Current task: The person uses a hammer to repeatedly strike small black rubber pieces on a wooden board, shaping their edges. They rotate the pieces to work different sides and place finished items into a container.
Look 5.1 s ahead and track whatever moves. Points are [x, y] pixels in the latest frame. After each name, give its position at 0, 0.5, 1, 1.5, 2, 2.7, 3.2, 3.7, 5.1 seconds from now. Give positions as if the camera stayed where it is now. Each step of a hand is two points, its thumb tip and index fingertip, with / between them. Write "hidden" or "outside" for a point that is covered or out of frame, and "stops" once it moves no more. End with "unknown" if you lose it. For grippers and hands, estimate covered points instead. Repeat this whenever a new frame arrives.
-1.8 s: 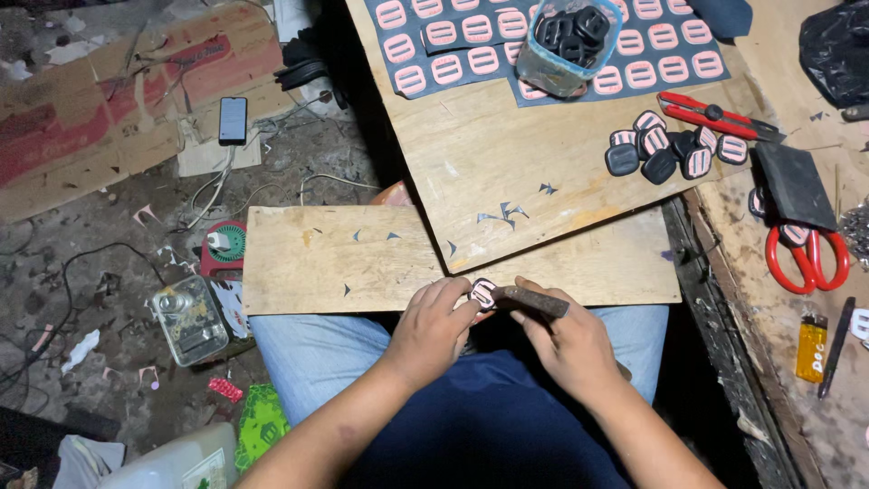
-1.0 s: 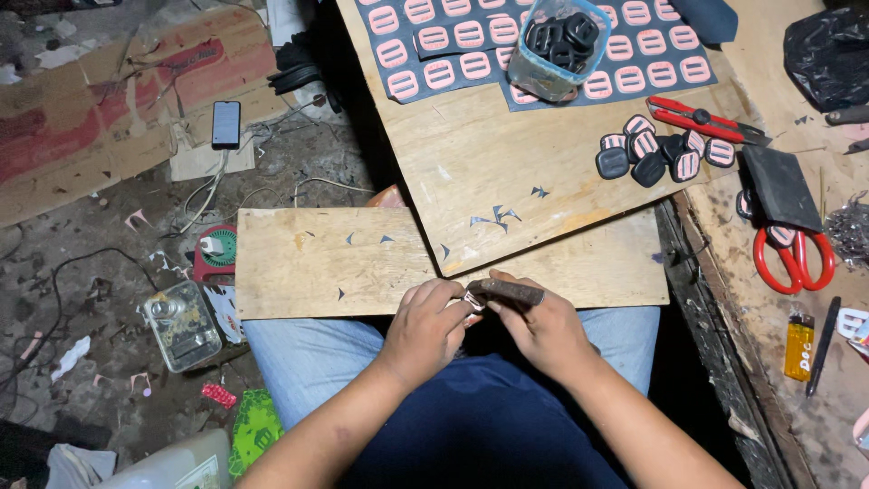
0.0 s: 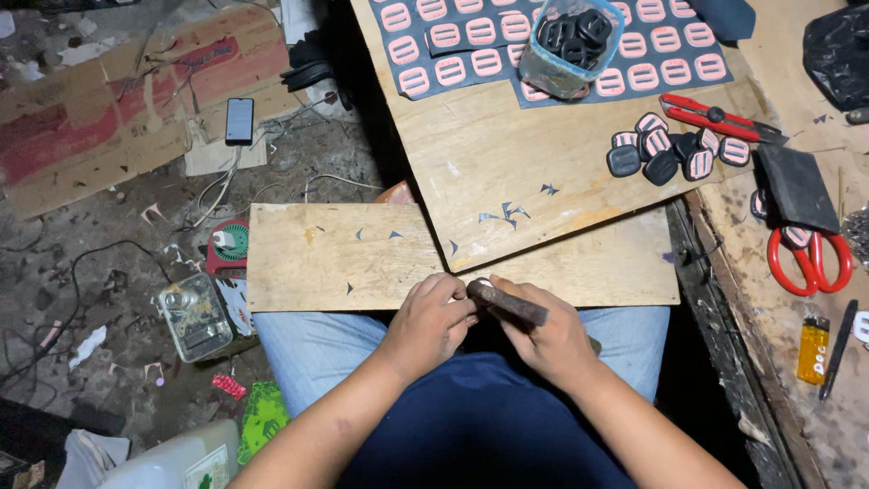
hammer with wooden handle: [511, 304] [577, 290] [591, 317] [562, 339] [560, 331] [530, 370] [542, 354] [524, 374] [554, 354]
black and pink buckle piece: [479, 287] [488, 290] [495, 291] [487, 294] [481, 311] [483, 305] [484, 315] [487, 309] [483, 308]
left hand: [473, 325]/[475, 311] [487, 315]/[482, 304] [491, 318]/[499, 292] [481, 297]/[489, 274] [487, 313]/[495, 301] [482, 307]/[485, 293] [477, 318]/[486, 308] [474, 314]/[484, 298] [480, 311]/[480, 296]
right hand: [498, 312]/[492, 279] [561, 309]/[559, 292] [561, 321]/[563, 322] [531, 342]/[542, 338] [528, 342]/[541, 342] [500, 369]/[523, 363] [505, 351]/[521, 353] [502, 369]/[525, 363] [524, 344]/[545, 336]

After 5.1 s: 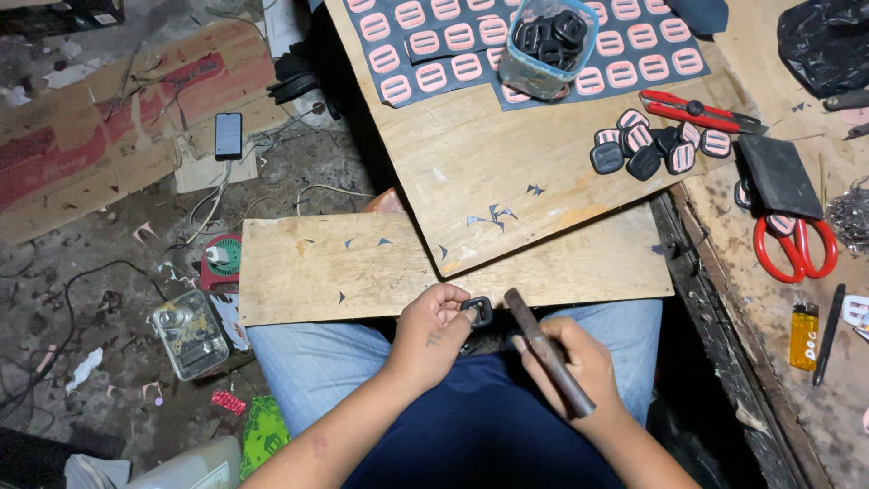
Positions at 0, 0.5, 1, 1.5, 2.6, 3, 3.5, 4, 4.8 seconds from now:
hammer with wooden handle: [549, 353] [553, 289] [502, 313] [503, 305] [548, 287] [546, 286] [597, 319] stops
black and pink buckle piece: [477, 311] [474, 288] [474, 291] [474, 290] [475, 296] [482, 298] [533, 193] hidden hidden
black and pink buckle piece: [607, 158] [607, 158] [607, 158] [607, 158] [607, 158] [607, 158] [607, 158] [606, 140] [490, 283]
left hand: [474, 314]/[474, 300] [467, 317]/[470, 294] [468, 311]/[465, 298] [470, 312]/[465, 301] [471, 319]/[468, 303] [473, 300]/[481, 290] [469, 314]/[470, 291] [464, 307]/[467, 288] [485, 294]/[486, 270]
right hand: [519, 345]/[539, 336] [542, 314]/[544, 285] [504, 334]/[498, 305] [500, 321]/[500, 294] [555, 310]/[567, 278] [542, 300]/[544, 279] [546, 187]/[543, 185] [589, 144]/[607, 119] [505, 288]/[504, 274]

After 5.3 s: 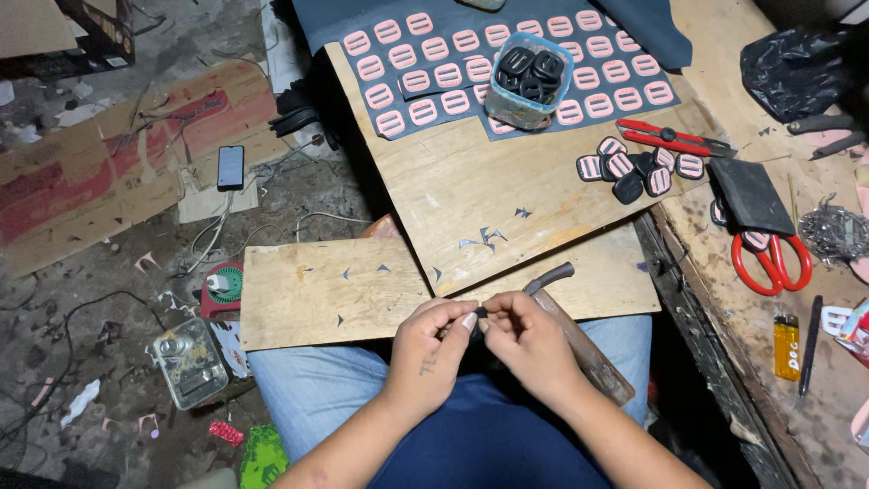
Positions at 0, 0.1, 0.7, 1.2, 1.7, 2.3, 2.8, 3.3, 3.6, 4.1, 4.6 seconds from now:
hammer with wooden handle: [573, 331] [573, 331] [573, 331] [573, 331] [573, 331] [540, 302] [552, 346] [508, 382] [525, 373] [510, 369] [530, 353]
black and pink buckle piece: [479, 316] [482, 316] [474, 325] [480, 315] [481, 320] [472, 306] [471, 311] [476, 323] [485, 336] [486, 339] [478, 313]
left hand: [467, 320]/[474, 311] [471, 323]/[475, 312] [474, 334]/[471, 306] [481, 325]/[476, 290] [465, 318]/[474, 321] [456, 312]/[464, 302] [456, 313]/[460, 302] [468, 333]/[469, 322] [465, 334]/[467, 328] [472, 341]/[470, 338] [475, 338]/[475, 326]
right hand: [488, 328]/[490, 315] [487, 327]/[490, 313] [495, 333]/[481, 320] [502, 315]/[492, 313] [493, 326]/[490, 301] [537, 323]/[553, 296] [530, 348]/[529, 324] [498, 374]/[496, 346] [494, 369]/[504, 355] [490, 374]/[507, 362] [517, 354]/[533, 341]

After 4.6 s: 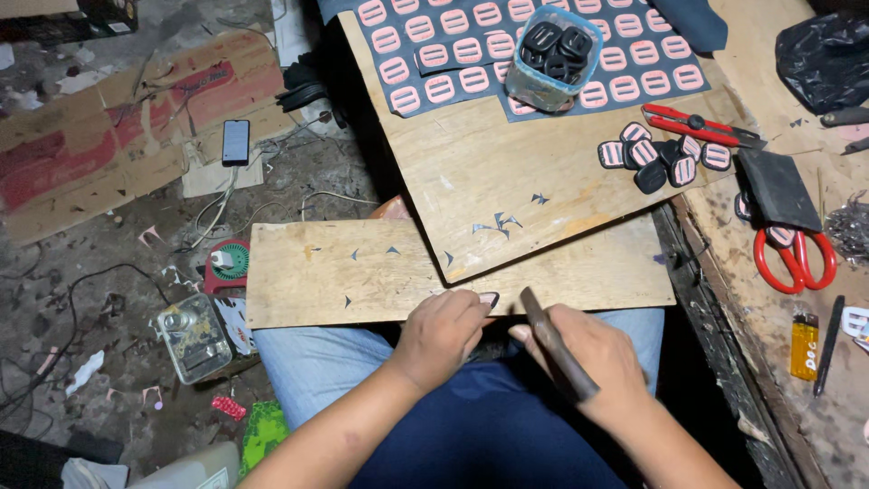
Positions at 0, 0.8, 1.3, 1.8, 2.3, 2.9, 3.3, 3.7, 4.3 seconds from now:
hammer with wooden handle: [558, 346] [515, 301] [514, 304] [507, 317] [554, 304] [568, 318] [573, 337] [540, 380] [558, 385]
black and pink buckle piece: [487, 300] [480, 297] [479, 299] [476, 298] [483, 300] [492, 307] [496, 318] [494, 310] [506, 347]
left hand: [483, 325]/[484, 313] [471, 316]/[473, 302] [462, 314]/[468, 302] [464, 318]/[467, 300] [481, 326]/[485, 294] [490, 304]/[489, 291] [485, 314]/[486, 301] [482, 317]/[481, 307] [490, 347]/[495, 340]
right hand: [526, 343]/[542, 330] [506, 329]/[502, 291] [511, 330]/[502, 293] [498, 332]/[494, 297] [560, 316]/[549, 289] [520, 333]/[529, 316] [532, 330]/[546, 333] [501, 371]/[528, 364] [508, 380]/[543, 381]

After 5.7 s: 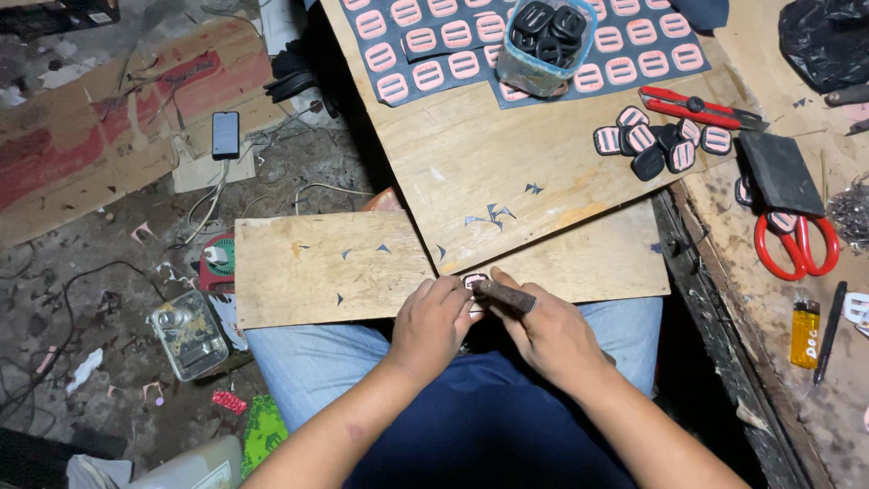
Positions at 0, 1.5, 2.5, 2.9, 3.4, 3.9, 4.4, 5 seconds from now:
hammer with wooden handle: [505, 296] [565, 349] [534, 368] [536, 372] [531, 379] [560, 335] [528, 304] [515, 293]
black and pink buckle piece: [475, 287] [484, 286] [493, 307] [489, 306] [495, 322] [479, 302] [482, 293] [477, 293]
left hand: [470, 310]/[471, 294] [471, 289]/[478, 280] [477, 311]/[477, 304] [478, 311]/[478, 302] [483, 321]/[486, 315] [468, 306]/[469, 297] [474, 321]/[475, 305] [473, 323]/[474, 308]
right hand: [498, 312]/[494, 274] [523, 343]/[540, 334] [509, 359]/[524, 352] [507, 368]/[523, 356] [504, 375]/[529, 369] [527, 331]/[543, 322] [515, 324]/[511, 283] [503, 306]/[498, 269]

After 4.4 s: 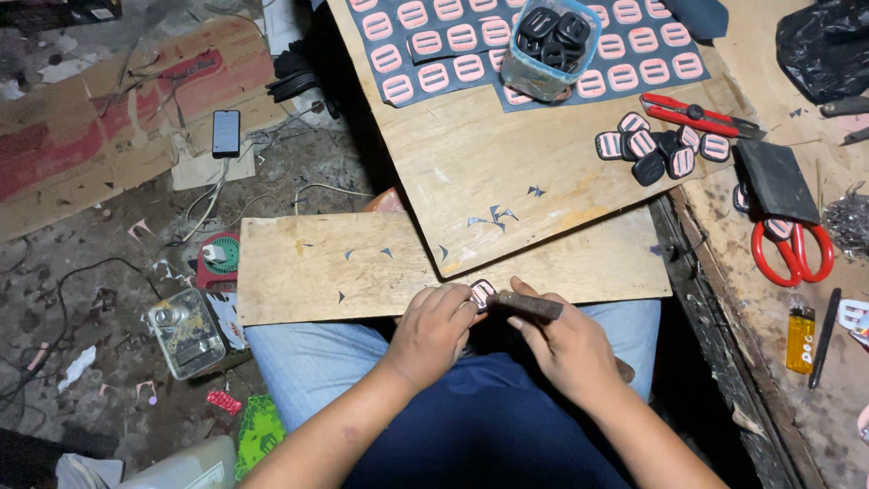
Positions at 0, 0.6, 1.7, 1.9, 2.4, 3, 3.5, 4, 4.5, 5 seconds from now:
hammer with wooden handle: [528, 306] [515, 295] [511, 297] [535, 293] [559, 314] [556, 317] [525, 354] [537, 336] [523, 361] [552, 328]
black and pink buckle piece: [482, 295] [477, 294] [474, 296] [482, 295] [474, 300] [475, 317] [476, 319] [477, 317] [491, 321] [487, 290]
left hand: [474, 323]/[476, 306] [473, 324]/[474, 309] [477, 319]/[474, 308] [482, 320]/[476, 307] [471, 299]/[473, 284] [479, 322]/[482, 318] [478, 322]/[486, 310] [468, 315]/[476, 308] [479, 322]/[488, 313] [483, 314]/[484, 299]
right hand: [515, 326]/[512, 285] [503, 308]/[499, 271] [502, 308]/[496, 273] [522, 308]/[520, 268] [540, 335]/[540, 324] [529, 331]/[533, 323] [505, 360]/[512, 340] [511, 348]/[517, 339] [506, 361]/[511, 337] [540, 348]/[549, 322]

